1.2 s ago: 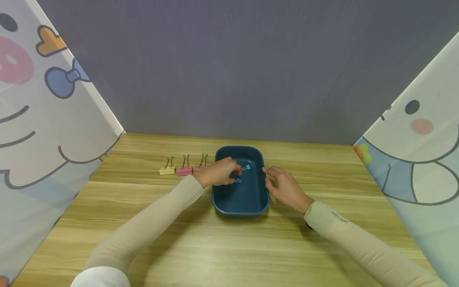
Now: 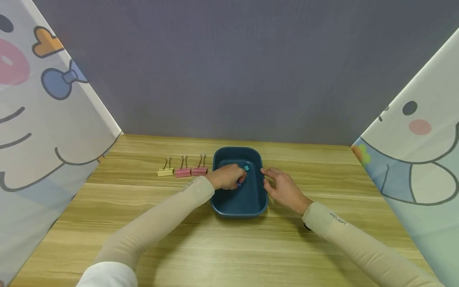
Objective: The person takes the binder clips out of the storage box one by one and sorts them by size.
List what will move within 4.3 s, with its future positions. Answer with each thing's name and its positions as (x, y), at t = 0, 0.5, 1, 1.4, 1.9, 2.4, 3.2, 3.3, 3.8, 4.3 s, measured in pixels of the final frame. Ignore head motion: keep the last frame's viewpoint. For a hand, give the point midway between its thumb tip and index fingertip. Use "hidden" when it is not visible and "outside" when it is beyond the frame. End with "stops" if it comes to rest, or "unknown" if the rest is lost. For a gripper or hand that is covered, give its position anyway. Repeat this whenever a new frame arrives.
small blue binder clip: (239, 183) (238, 178) (233, 174) (222, 172) (206, 174) (202, 186) (200, 189) stops
left hand: (237, 187) (238, 181) (232, 176) (219, 173) (203, 177) (198, 189) (196, 193) (195, 192) (200, 181) (211, 175)

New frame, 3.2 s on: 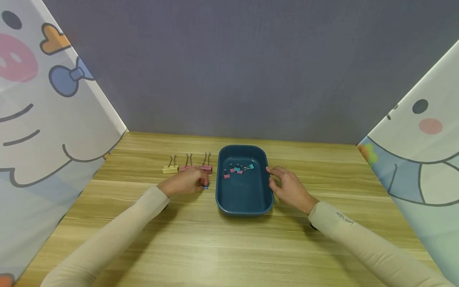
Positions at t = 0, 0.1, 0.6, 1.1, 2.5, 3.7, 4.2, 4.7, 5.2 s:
left hand: (201, 191) (201, 190) (205, 179) (217, 173) (240, 170) (238, 172) (238, 174) (239, 173) (231, 169)

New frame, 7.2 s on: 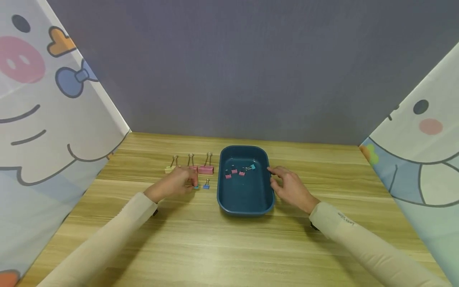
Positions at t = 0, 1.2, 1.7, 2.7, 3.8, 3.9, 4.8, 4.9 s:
left hand: (191, 191) (195, 185) (209, 175) (236, 173) (234, 174) (234, 174) (239, 172) (239, 171)

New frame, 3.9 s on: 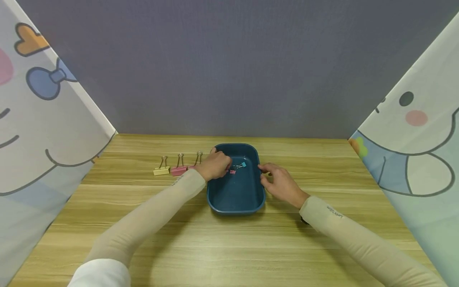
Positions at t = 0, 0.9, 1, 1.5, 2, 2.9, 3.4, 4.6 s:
small pink binder clip: hidden (232, 168) (231, 167) (218, 168) (201, 172) (176, 183) (176, 188) hidden
left hand: (224, 173) (230, 171) (229, 170) (216, 172) (199, 174) (172, 187) (172, 194) (189, 188)

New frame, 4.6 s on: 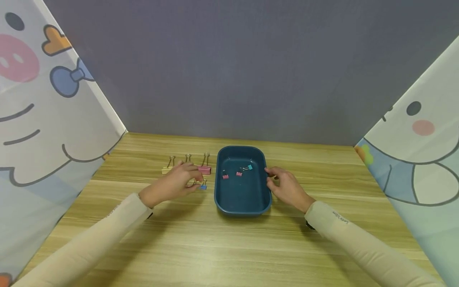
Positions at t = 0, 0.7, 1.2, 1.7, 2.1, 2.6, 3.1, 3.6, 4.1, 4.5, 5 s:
small pink binder clip: (225, 176) (225, 176) hidden hidden hidden hidden hidden (235, 175) (233, 168) (225, 164) (210, 166)
left hand: (198, 188) (215, 182) (233, 177) (238, 174) (230, 178) (224, 178) (226, 178) (231, 180) (231, 170) (223, 167) (209, 170)

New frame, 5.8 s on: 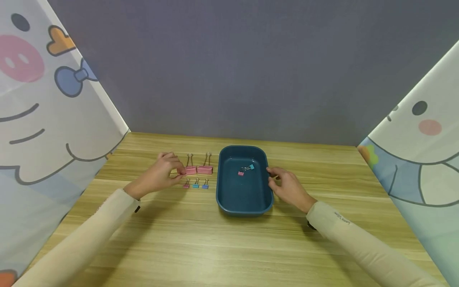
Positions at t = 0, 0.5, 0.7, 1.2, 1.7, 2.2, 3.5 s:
small pink binder clip: (183, 175) (175, 180) (175, 182) (175, 185) (175, 186) hidden hidden
left hand: (180, 179) (170, 184) (171, 187) (171, 191) (172, 188) (187, 178) unknown

